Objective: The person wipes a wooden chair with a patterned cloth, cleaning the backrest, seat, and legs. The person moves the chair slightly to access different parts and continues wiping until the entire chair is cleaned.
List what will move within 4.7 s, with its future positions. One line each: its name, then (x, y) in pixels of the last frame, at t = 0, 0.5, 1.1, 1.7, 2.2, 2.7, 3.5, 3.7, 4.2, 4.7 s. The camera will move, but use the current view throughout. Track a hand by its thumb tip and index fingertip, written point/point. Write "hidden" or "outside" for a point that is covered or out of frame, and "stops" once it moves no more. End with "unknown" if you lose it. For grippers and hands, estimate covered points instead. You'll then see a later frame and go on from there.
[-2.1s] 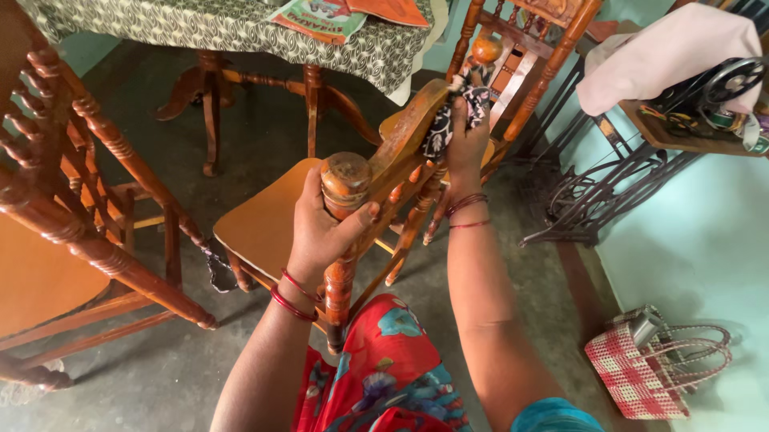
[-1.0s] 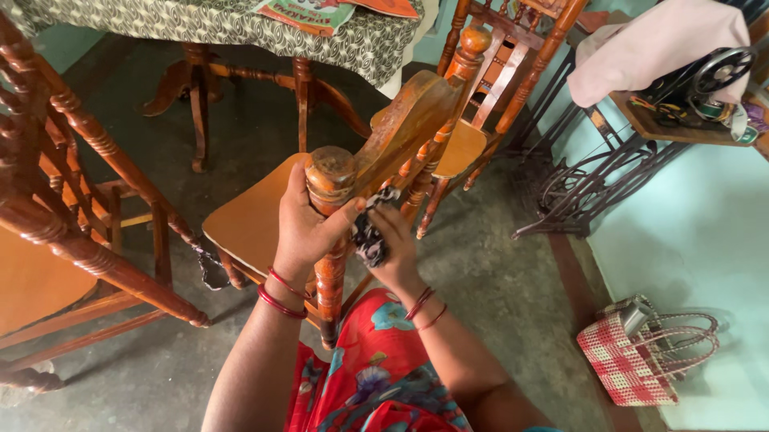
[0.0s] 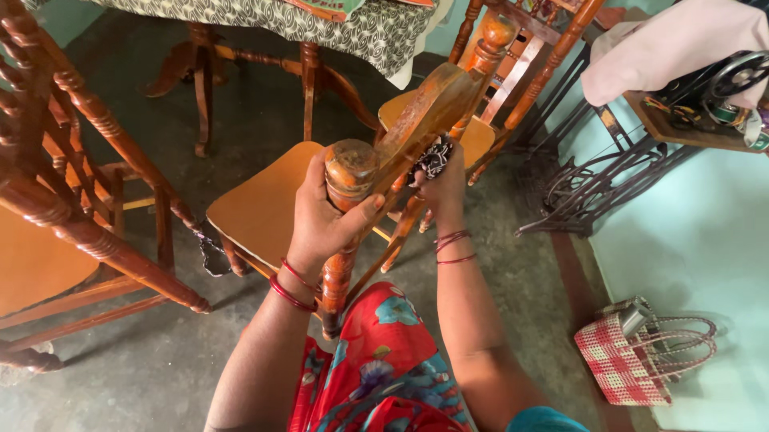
black floral patterned cloth: (433, 158) (414, 211) (438, 154) (380, 231) (378, 226) (401, 228) (421, 208) (351, 204) (371, 189) (393, 159)
carved wooden chair: (348, 209) (348, 209) (341, 206) (337, 212) (331, 219) (320, 223) (329, 249) (329, 253) (332, 252) (341, 251)
left hand: (378, 199)/(351, 150) (378, 201)/(349, 150) (373, 200)/(347, 150) (377, 196)/(345, 144) (373, 199)/(343, 146) (374, 206)/(343, 148) (377, 226)/(344, 162) (379, 232)/(350, 165) (390, 226)/(362, 168) (394, 220)/(357, 160)
right hand: (421, 172)/(444, 139) (415, 215)/(421, 191) (437, 161)/(445, 139) (373, 227)/(386, 206) (370, 220)/(384, 195) (400, 226)/(416, 197) (403, 210)/(441, 178) (323, 233)/(347, 152) (322, 187)/(327, 166) (361, 120)/(354, 141)

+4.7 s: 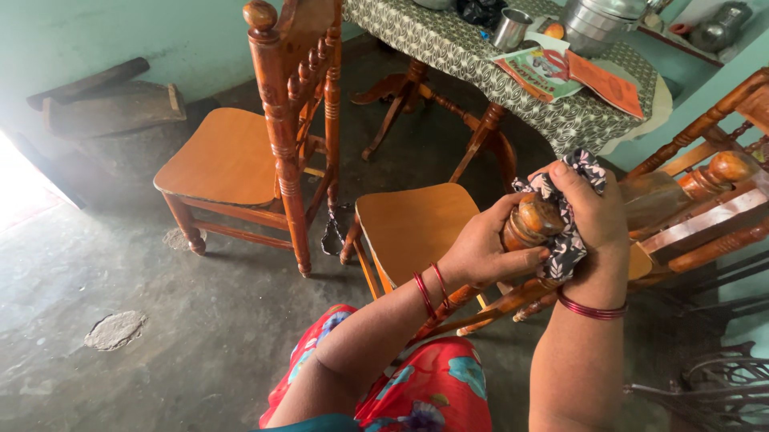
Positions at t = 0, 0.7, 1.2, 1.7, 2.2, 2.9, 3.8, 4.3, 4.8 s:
black floral patterned cloth: (568, 210) (576, 191) (651, 192) (649, 216) (631, 206) (580, 231) (535, 246) (558, 217) (609, 193)
carved wooden chair: (478, 260) (483, 263) (479, 257) (471, 252) (463, 265) (456, 254) (463, 252) stops
left hand: (543, 259)/(532, 196) (544, 259)/(535, 198) (539, 255)/(531, 196) (526, 254)/(521, 199) (523, 256)/(517, 199) (521, 242)/(515, 185) (517, 246)/(518, 181) (520, 245)/(518, 188) (520, 246)/(519, 190)
right hand: (559, 166)/(540, 180) (543, 183)/(568, 173) (647, 153)/(661, 168) (675, 174)/(673, 178) (662, 181)/(640, 178) (626, 201)/(632, 197) (545, 220)/(547, 209) (551, 183)/(575, 179) (608, 144)/(631, 148)

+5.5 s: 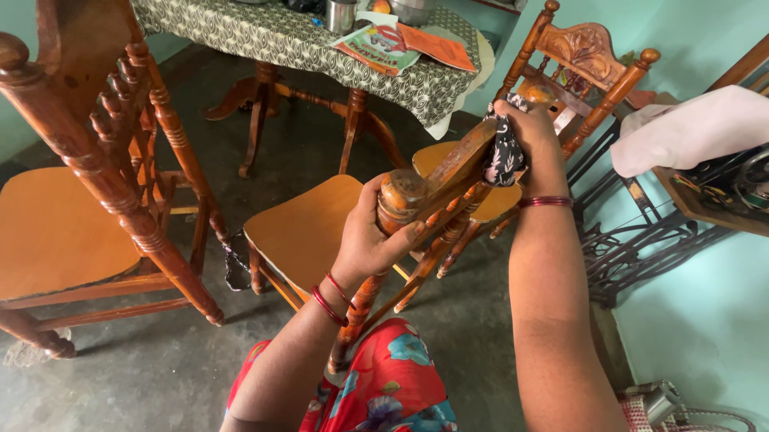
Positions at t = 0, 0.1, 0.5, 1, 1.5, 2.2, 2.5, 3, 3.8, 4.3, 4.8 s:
black floral patterned cloth: (506, 146) (506, 148) (501, 148) (532, 83) (508, 103) (529, 103) (522, 106) (507, 141) (449, 157) (507, 142) (484, 143)
right hand: (498, 105)/(502, 114) (502, 105)/(503, 117) (508, 105)/(504, 118) (525, 65)/(546, 52) (514, 97)/(525, 88) (541, 80)/(558, 76) (522, 102)/(555, 89) (501, 140)/(507, 121) (420, 167)/(441, 138) (513, 110)/(509, 117) (490, 114)/(502, 108)

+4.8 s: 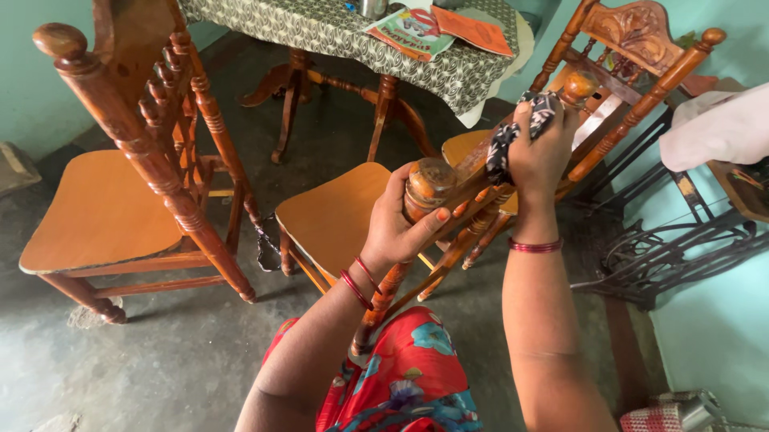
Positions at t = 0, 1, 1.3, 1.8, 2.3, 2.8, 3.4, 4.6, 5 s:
black floral patterned cloth: (517, 134) (485, 193) (418, 202) (419, 189) (496, 298) (520, 343) (560, 337) (615, 229) (623, 216)
carved wooden chair: (404, 230) (399, 235) (395, 238) (386, 229) (411, 258) (420, 262) (401, 260) (396, 240) (398, 227)
left hand: (447, 213)/(424, 164) (426, 204)/(419, 162) (424, 217)/(384, 152) (362, 254)/(356, 238) (337, 288)/(344, 269) (353, 287)/(355, 267) (347, 306)/(343, 278) (301, 241)/(267, 214) (302, 239)/(267, 217)
right hand: (525, 105)/(538, 99) (489, 177)/(502, 153) (393, 207)/(397, 166) (407, 187)/(408, 159) (479, 311)/(472, 269) (507, 362)/(499, 330) (542, 347)/(536, 322) (614, 236)/(619, 233) (625, 214)/(627, 215)

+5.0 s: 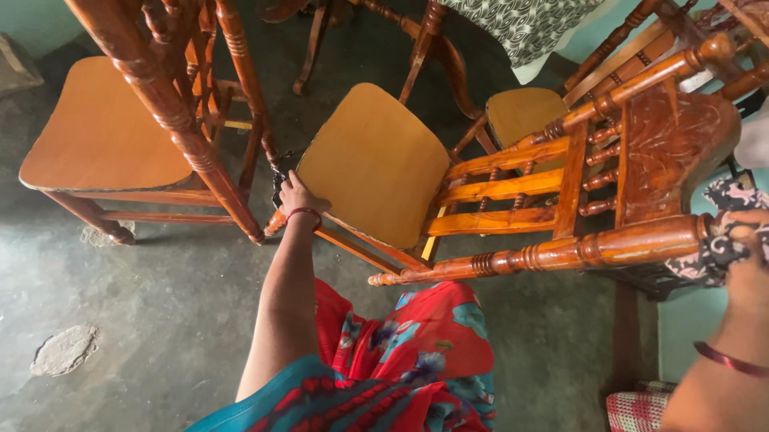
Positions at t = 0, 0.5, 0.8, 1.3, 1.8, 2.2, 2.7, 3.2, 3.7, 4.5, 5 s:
black floral patterned cloth: (727, 234) (727, 198) (735, 214) (715, 210) (646, 179) (522, 202) (467, 200) (479, 173) (427, 211) (482, 206) (398, 224)
carved wooden chair: (445, 204) (448, 190) (456, 192) (457, 193) (445, 194) (442, 199) (439, 192) (434, 188) (437, 182) (436, 191) (428, 193)
left hand: (327, 199)/(290, 169) (331, 220)/(293, 203) (336, 234)/(295, 214) (354, 213)/(325, 173) (353, 219)/(329, 187) (353, 219)/(330, 186) (352, 217)/(329, 184) stops
right hand: (731, 233)/(731, 234) (739, 197)/(746, 184) (743, 198)/(757, 193) (736, 193)/(745, 186) (621, 163)/(638, 147) (496, 193)/(501, 185) (452, 184)/(455, 182) (459, 158)/(473, 139) (399, 214)/(401, 209) (453, 210)/(464, 189) (388, 227)/(402, 212)

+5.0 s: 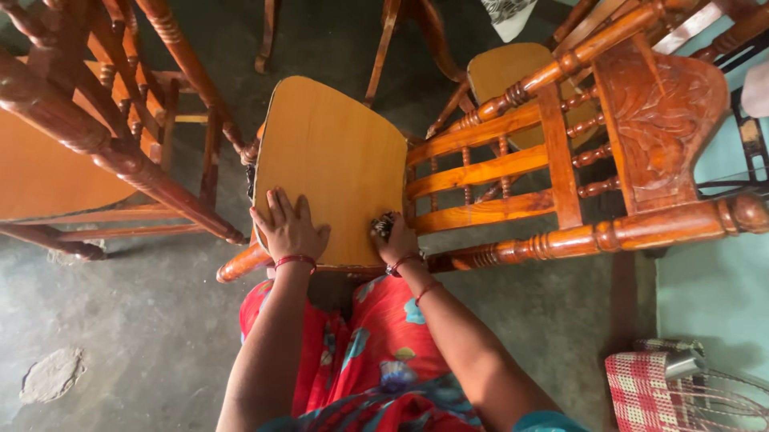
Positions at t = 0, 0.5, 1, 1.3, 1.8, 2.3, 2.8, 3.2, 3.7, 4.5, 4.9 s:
black floral patterned cloth: (384, 228) (350, 234) (361, 238) (358, 242) (361, 245) (360, 249) (360, 253) (364, 253) (367, 251) (317, 235) (311, 170)
carved wooden chair: (415, 192) (415, 190) (414, 200) (411, 200) (408, 203) (407, 203) (409, 201) (410, 197) (404, 194) (403, 191) (401, 184)
left hand: (326, 227)/(298, 196) (306, 222)/(277, 199) (318, 239)/(284, 213) (314, 253)/(279, 230) (318, 260)/(280, 237) (314, 264)/(278, 241) (309, 267)/(274, 244) (314, 266)/(278, 245) (321, 274)/(284, 254) (309, 264)/(278, 241) (311, 262)/(278, 238)
right hand: (373, 232)/(388, 213) (356, 252)/(350, 228) (364, 253)/(363, 230) (362, 260)/(363, 236) (366, 263)/(365, 237) (364, 268)/(365, 242) (364, 272)/(364, 246) (366, 273)/(366, 246) (372, 271)/(368, 246) (305, 255)/(294, 237) (295, 181)/(291, 159)

